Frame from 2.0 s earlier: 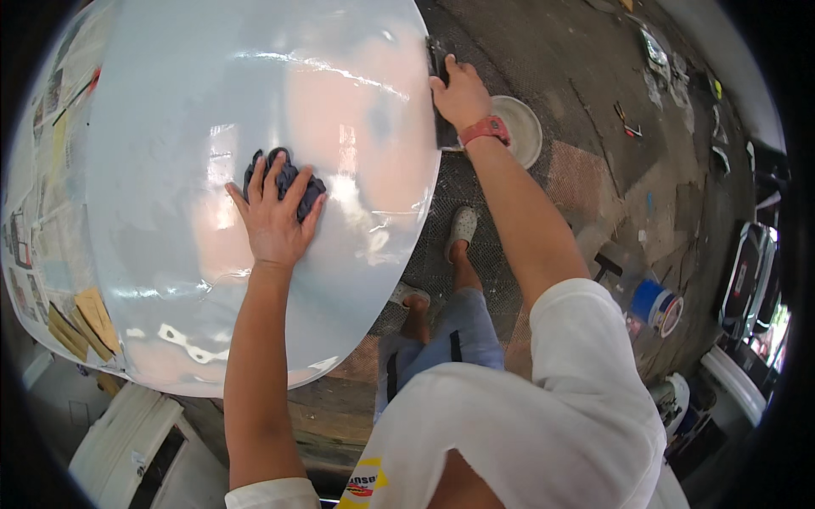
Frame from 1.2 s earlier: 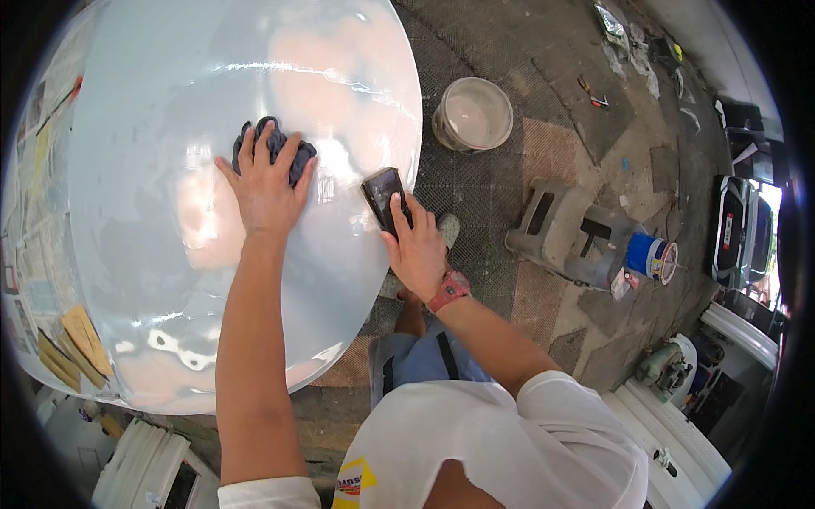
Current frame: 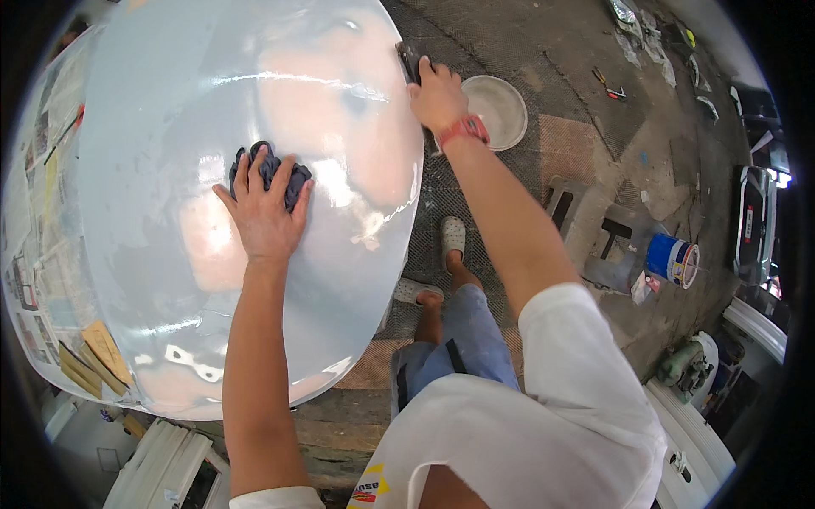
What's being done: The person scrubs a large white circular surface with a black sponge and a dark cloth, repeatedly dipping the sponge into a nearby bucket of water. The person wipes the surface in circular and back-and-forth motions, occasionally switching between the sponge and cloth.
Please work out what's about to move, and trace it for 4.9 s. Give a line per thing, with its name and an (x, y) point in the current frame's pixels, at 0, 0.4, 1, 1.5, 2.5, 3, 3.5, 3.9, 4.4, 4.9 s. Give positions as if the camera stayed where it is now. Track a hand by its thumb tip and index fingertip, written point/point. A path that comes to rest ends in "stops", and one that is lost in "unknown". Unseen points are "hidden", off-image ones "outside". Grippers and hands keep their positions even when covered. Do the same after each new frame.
black sanding block: (418, 89) (361, 121) (374, 32) (346, 11) (376, 50) (390, 115) (395, 173) (394, 219) (412, 211) (418, 175)
dark blue cloth: (270, 176) (258, 192) (266, 192) (264, 196) (261, 203) (259, 201) (261, 192) (263, 182) (255, 187) (254, 197)
left hand: (301, 185)/(287, 160) (295, 195)/(280, 171) (300, 201)/(286, 177) (300, 201)/(285, 176) (296, 209)/(280, 185) (295, 206)/(281, 183) (295, 197)/(280, 174) (295, 190)/(281, 166) (290, 187)/(275, 166) (288, 201)/(273, 177)
right hand: (406, 98)/(417, 69) (378, 135)/(375, 97) (376, 54)/(373, 25) (357, 30)/(350, 4) (377, 62)/(381, 32) (393, 129)/(393, 88) (398, 188)/(400, 144) (393, 228)/(398, 186) (410, 201)/(417, 171) (418, 154)/(417, 132)

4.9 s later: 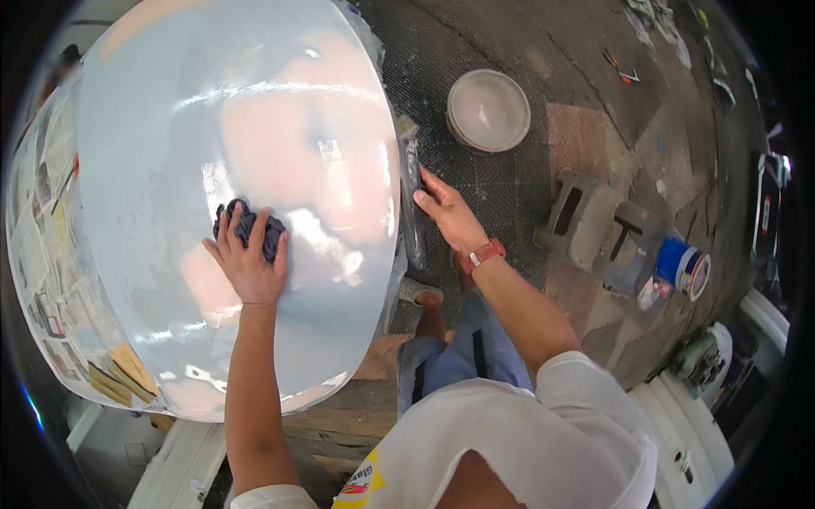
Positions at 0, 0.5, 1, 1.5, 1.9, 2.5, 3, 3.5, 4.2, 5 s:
black sanding block: (414, 197) (398, 120) (349, 128) (307, 86) (306, 46) (257, 113) (276, 107) (273, 79) (277, 188) (323, 55)
dark blue cloth: (250, 230) (254, 237) (256, 231) (260, 226) (262, 213) (249, 147) (187, 228) (195, 220) (196, 227) (195, 216)
left hand: (283, 231)/(266, 209) (287, 240)/(269, 217) (291, 237)/(276, 215) (296, 231)/(279, 209) (300, 221)/(284, 201) (264, 164)/(252, 152) (213, 226)/(199, 211) (218, 226)/(206, 207) (218, 233)/(206, 215) (217, 223)/(205, 204)
right hand: (412, 177)/(414, 148) (394, 109)/(394, 73) (359, 151)/(342, 108) (324, 109)/(306, 74) (292, 57)/(287, 22) (282, 136)/(271, 102) (263, 112)/(264, 72) (251, 89)/(257, 52) (280, 193)/(251, 152) (298, 64)/(306, 27)

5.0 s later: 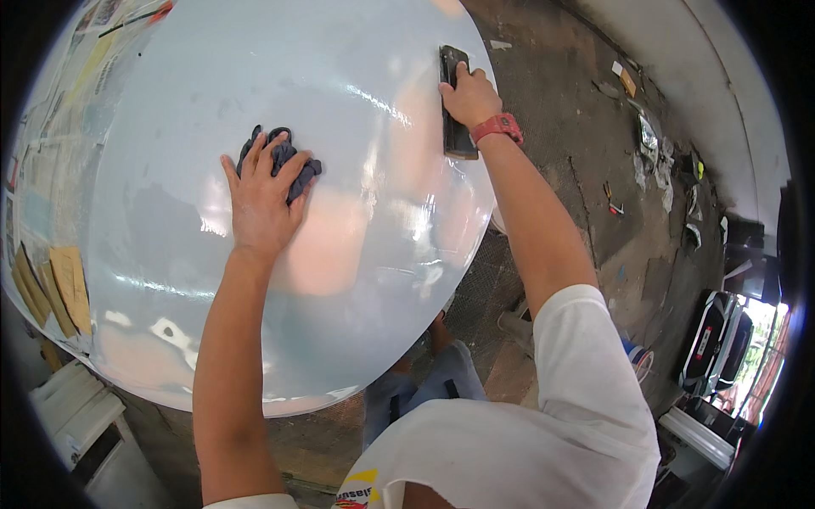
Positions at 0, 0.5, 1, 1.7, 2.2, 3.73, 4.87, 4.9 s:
black sanding block: (457, 102) (483, 141) (479, 182) (459, 221) (460, 233) (452, 97) (448, 206) (449, 220)
dark blue cloth: (279, 162) (277, 163) (274, 165) (267, 167) (262, 168) (260, 178) (257, 184) (256, 186)
right hand: (439, 96)/(455, 72) (467, 134)/(484, 111) (465, 177)/(486, 150) (449, 236)/(472, 204) (451, 256)/(472, 224) (451, 118)/(459, 90) (455, 194)/(460, 157) (456, 212)/(458, 176)

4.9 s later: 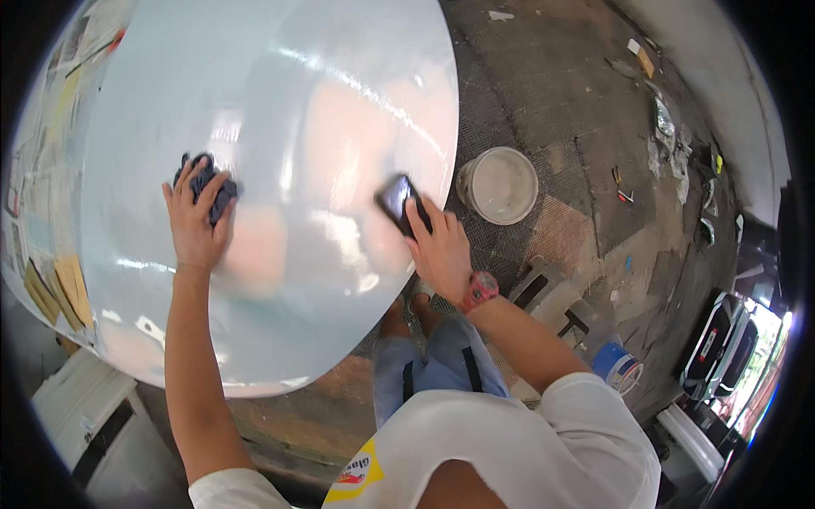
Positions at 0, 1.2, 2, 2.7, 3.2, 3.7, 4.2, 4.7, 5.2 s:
black sanding block: (407, 214) (332, 167) (335, 90) (355, 194) (383, 179) (405, 190) (415, 212) (401, 234) (384, 241)
dark blue cloth: (205, 188) (306, 133) (260, 234) (258, 240) (255, 242) (254, 242) (254, 236) (254, 224) (256, 218)
left hand: (225, 197)/(223, 171) (314, 135)/(301, 130) (289, 239)/(282, 227) (286, 244)/(279, 229) (282, 245)/(275, 230) (281, 244)/(275, 229) (280, 239)/(274, 224) (284, 228)/(273, 212) (285, 224)/(275, 208)
right hand: (418, 204)/(418, 165) (329, 178)/(327, 137) (335, 106)/(336, 59) (369, 204)/(356, 159) (392, 197)/(390, 151) (403, 203)/(413, 155) (409, 221)/(427, 180) (391, 253)/(413, 217) (380, 264)/(395, 230)

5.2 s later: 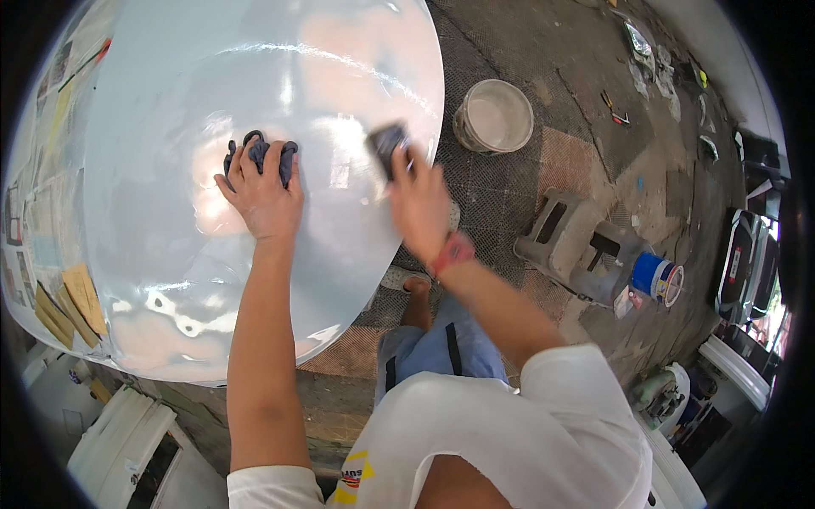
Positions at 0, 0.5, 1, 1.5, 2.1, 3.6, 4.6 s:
black sanding block: (395, 160) (356, 113) (335, 71) (319, 50) (324, 101) (507, 124) (582, 334)
dark blue cloth: (261, 159) (263, 160) (268, 162) (269, 164) (265, 173) (348, 114) hidden
left hand: (291, 160)/(279, 146) (295, 159)/(284, 146) (298, 166)/(285, 150) (300, 171)/(290, 149) (293, 178)/(283, 161) (363, 122)/(347, 111) (359, 276)/(334, 230)
right hand: (395, 188)/(402, 145) (365, 142)/(369, 100) (336, 92)/(339, 53) (315, 58)/(316, 20) (345, 121)/(328, 82) (507, 134)/(501, 112) (580, 331)/(573, 339)

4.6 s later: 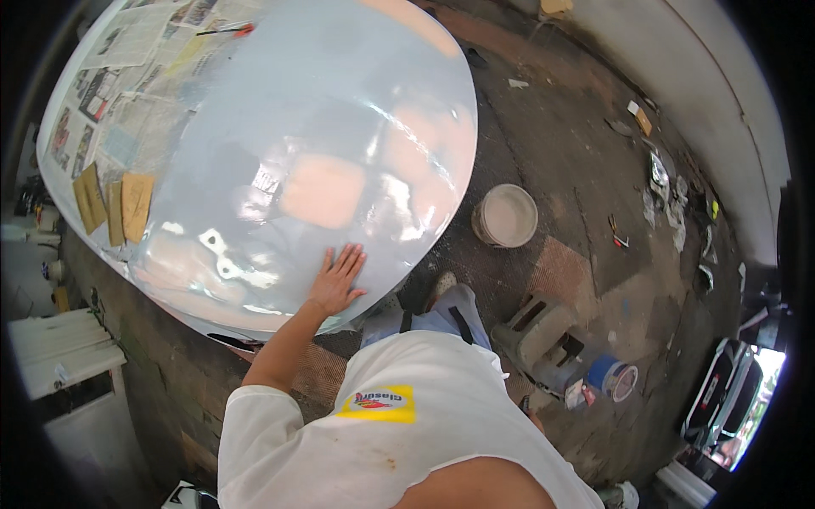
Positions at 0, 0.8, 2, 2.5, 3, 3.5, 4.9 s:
black sanding block: (526, 407) (562, 384) (587, 323) (581, 339) (586, 281) (377, 232) (323, 184)
dark blue cloth: hidden (558, 402) (587, 341) (579, 357) (582, 300) (369, 249) (488, 239)
left hand: (364, 291)/(359, 252) (430, 121)/(414, 90) (465, 160)/(456, 128) (463, 199)/(452, 164) (427, 286)/(418, 252) (340, 247)/(364, 233) (343, 202)/(334, 173)
right hand: (525, 403)/(517, 411) (564, 379)/(564, 388) (589, 320)/(592, 325) (580, 335)/(584, 340) (582, 278)/(589, 278) (365, 223)/(365, 204) (503, 227)/(498, 223)

